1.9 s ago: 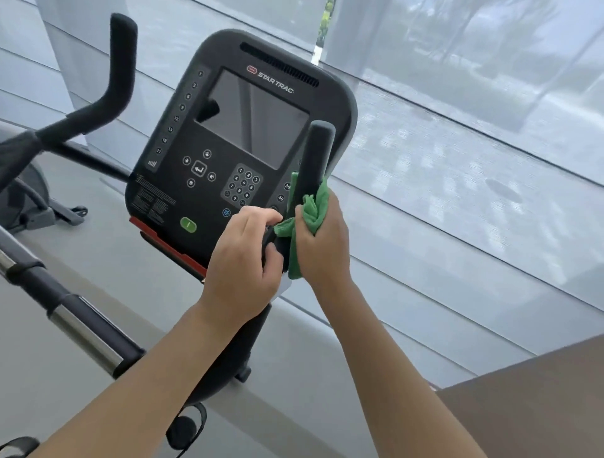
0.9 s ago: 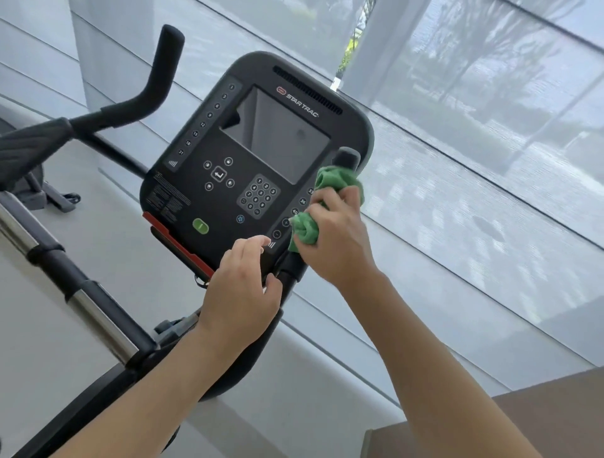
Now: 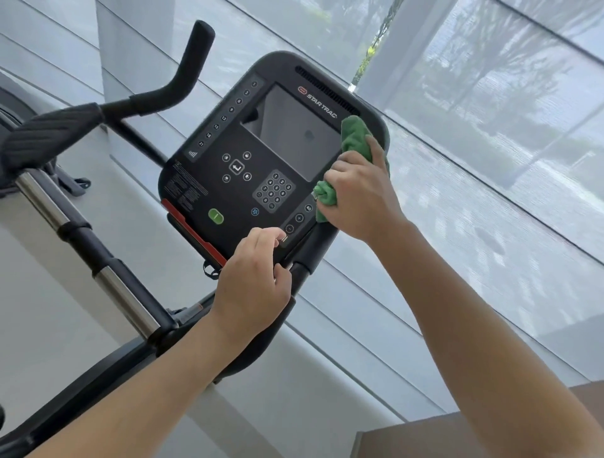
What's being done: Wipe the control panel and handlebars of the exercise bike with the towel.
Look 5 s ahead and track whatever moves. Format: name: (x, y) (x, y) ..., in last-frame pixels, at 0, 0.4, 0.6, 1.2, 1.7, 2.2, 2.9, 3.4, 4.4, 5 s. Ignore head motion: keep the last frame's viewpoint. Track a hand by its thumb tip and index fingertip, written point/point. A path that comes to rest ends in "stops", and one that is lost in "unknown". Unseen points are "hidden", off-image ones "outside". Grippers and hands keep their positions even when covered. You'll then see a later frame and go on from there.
green towel: (345, 161) (306, 232) (304, 250) (377, 255) (356, 201) (334, 245) (342, 222) (323, 252) (298, 329) (291, 254)
left hand: (277, 267)/(283, 236) (267, 265)/(277, 231) (273, 252)/(278, 230) (306, 270)/(307, 245) (356, 193)/(378, 148) (346, 193)/(367, 150) (340, 190)/(361, 146) (338, 189)/(360, 146) (340, 210)/(365, 163) (191, 278)/(189, 284)
right hand: (324, 195)/(337, 200) (294, 245)/(302, 253) (291, 272)/(289, 271) (392, 245)/(385, 245) (362, 193)/(366, 178) (335, 242)/(346, 221) (343, 216)/(355, 195) (323, 255)/(342, 230) (291, 339)/(301, 300) (275, 262)/(278, 252)

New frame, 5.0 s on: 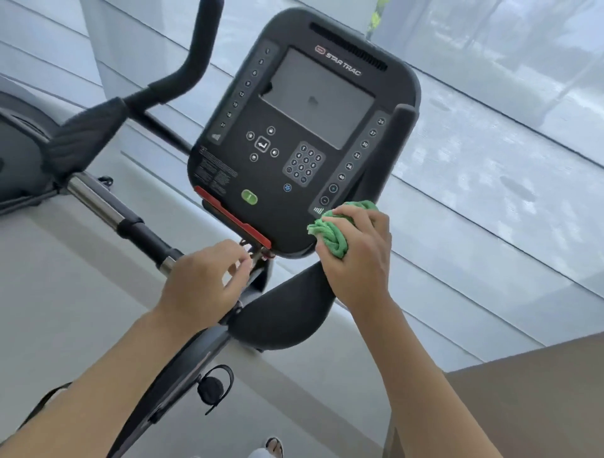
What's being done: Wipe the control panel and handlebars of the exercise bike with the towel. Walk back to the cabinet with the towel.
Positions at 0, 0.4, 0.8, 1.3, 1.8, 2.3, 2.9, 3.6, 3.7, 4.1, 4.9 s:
green towel: (338, 227) (339, 243) (337, 260) (329, 288) (347, 262) (337, 266) (302, 344) hidden hidden hidden hidden
left hand: (248, 260)/(245, 266) (228, 265)/(239, 268) (223, 288)/(230, 297) (241, 318)/(249, 304) (283, 340)/(246, 298) (292, 343)/(243, 302) outside/(242, 445) unknown
right hand: (323, 236)/(324, 226) (306, 263)/(310, 263) (301, 279)/(303, 269) (294, 318)/(295, 296) (334, 290)/(334, 272) (300, 296)/(295, 290) (296, 390)/(287, 384) unknown

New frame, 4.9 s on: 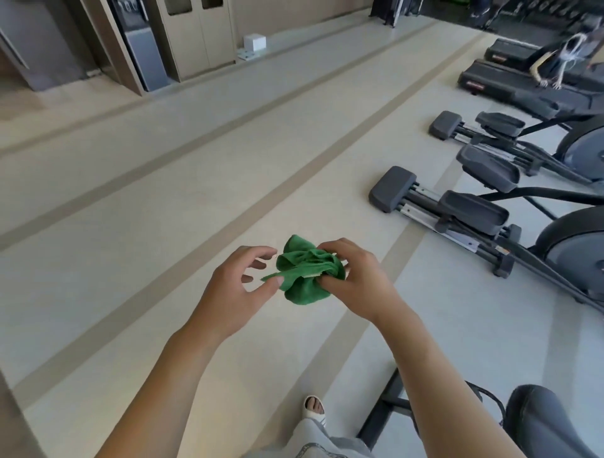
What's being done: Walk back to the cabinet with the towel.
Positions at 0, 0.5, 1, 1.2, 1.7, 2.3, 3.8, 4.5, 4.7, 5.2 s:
green towel: (305, 270) (315, 202) (300, 165) (282, 141) (227, 101) (202, 76) (163, 21) (161, 15) (167, 8) outside
left hand: (278, 278)/(276, 255) (255, 209)/(253, 196) (236, 171)/(233, 160) (221, 142)/(219, 132) (168, 101)/(164, 91) (156, 82)/(149, 72) (127, 18)/(124, 13) (125, 15)/(121, 11) (134, 5)/(130, 1) outside
right hand: (325, 278)/(316, 254) (330, 208)/(323, 190) (311, 173)/(307, 158) (293, 147)/(289, 133) (237, 105)/(233, 94) (211, 79)/(205, 69) (170, 25)/(165, 16) (167, 18)/(162, 10) (172, 10)/(166, 2) (194, 2)/outside

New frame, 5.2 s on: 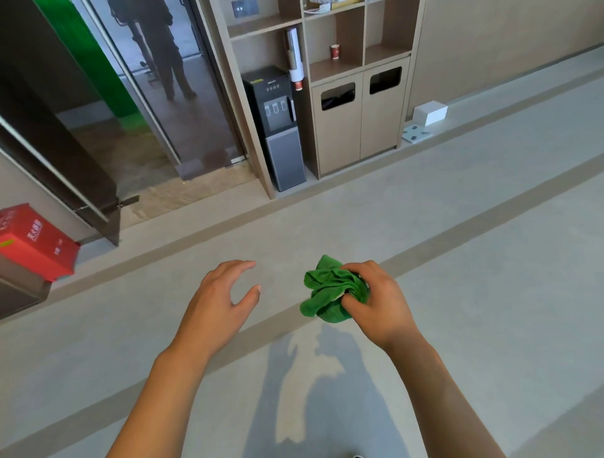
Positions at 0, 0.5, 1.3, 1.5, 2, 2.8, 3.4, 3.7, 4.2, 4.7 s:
green towel: (333, 290) (340, 226) (284, 147) (277, 142) (296, 105) (308, 84) (286, 69) (286, 65) (297, 52) (298, 45)
left hand: (257, 286)/(255, 263) (283, 221)/(282, 206) (241, 149)/(241, 141) (236, 145)/(235, 138) (259, 113)/(258, 108) (278, 89)/(279, 85) (262, 70)/(264, 66) (262, 66)/(263, 63) (276, 53)/(275, 51) (284, 46)/(283, 44)
right hand: (346, 296)/(336, 275) (350, 231)/(343, 210) (293, 150)/(286, 138) (286, 144)/(279, 133) (303, 107)/(296, 96) (313, 85)/(309, 77) (290, 69)/(289, 64) (292, 67)/(288, 59) (301, 54)/(298, 46) (301, 47)/(298, 38)

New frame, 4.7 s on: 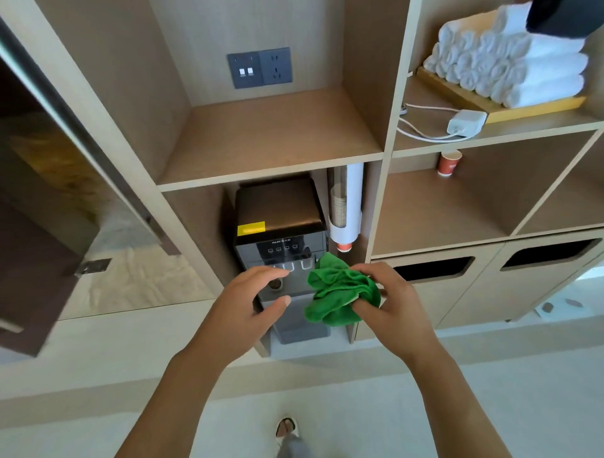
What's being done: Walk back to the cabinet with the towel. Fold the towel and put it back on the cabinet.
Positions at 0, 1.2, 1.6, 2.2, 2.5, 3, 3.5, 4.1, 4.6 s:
green towel: (341, 292) (246, 128) (256, 124) (273, 99) (272, 113) (280, 131) (280, 158) (277, 159) (282, 163)
left hand: (286, 296)/(290, 272) (235, 142)/(236, 122) (249, 133)/(252, 114) (235, 111)/(234, 107) (218, 128)/(227, 113) (263, 142)/(265, 134) (288, 133)/(288, 120) (256, 126)/(240, 134) (263, 145)/(261, 131)
right hand: (352, 297)/(348, 272) (261, 146)/(254, 112) (259, 117)/(256, 100) (308, 61)/(303, 56) (329, 78)/(322, 62) (301, 126)/(289, 106) (298, 130)/(298, 116) (319, 113)/(309, 107) (332, 133)/(316, 119)

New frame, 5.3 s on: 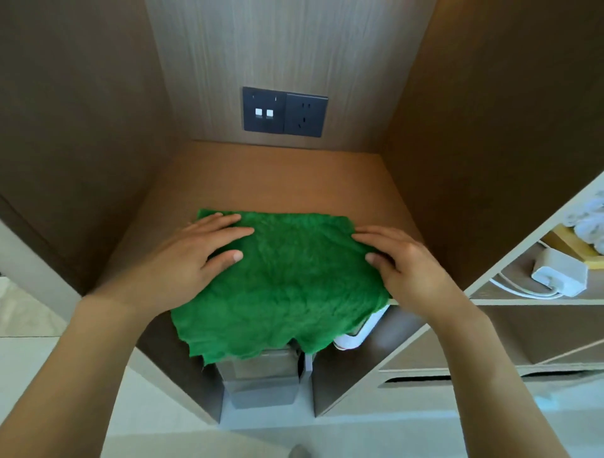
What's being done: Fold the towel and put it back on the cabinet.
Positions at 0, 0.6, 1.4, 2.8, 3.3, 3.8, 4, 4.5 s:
green towel: (281, 283) (285, 292) (288, 257) (285, 279) (291, 241) (284, 244) (285, 242) (299, 260)
left hand: (240, 251)/(254, 224) (254, 274)/(262, 237) (279, 239)/(276, 206) (232, 295)/(238, 276) (185, 182)/(186, 163) (209, 184)/(217, 153) (254, 229)/(267, 212) (258, 232)/(268, 227)
right hand: (370, 259)/(356, 240) (340, 268)/(350, 232) (314, 234)/(314, 205) (352, 294)/(345, 265) (398, 193)/(391, 179) (361, 181)/(353, 155) (316, 221)/(310, 205) (333, 222)/(321, 206)

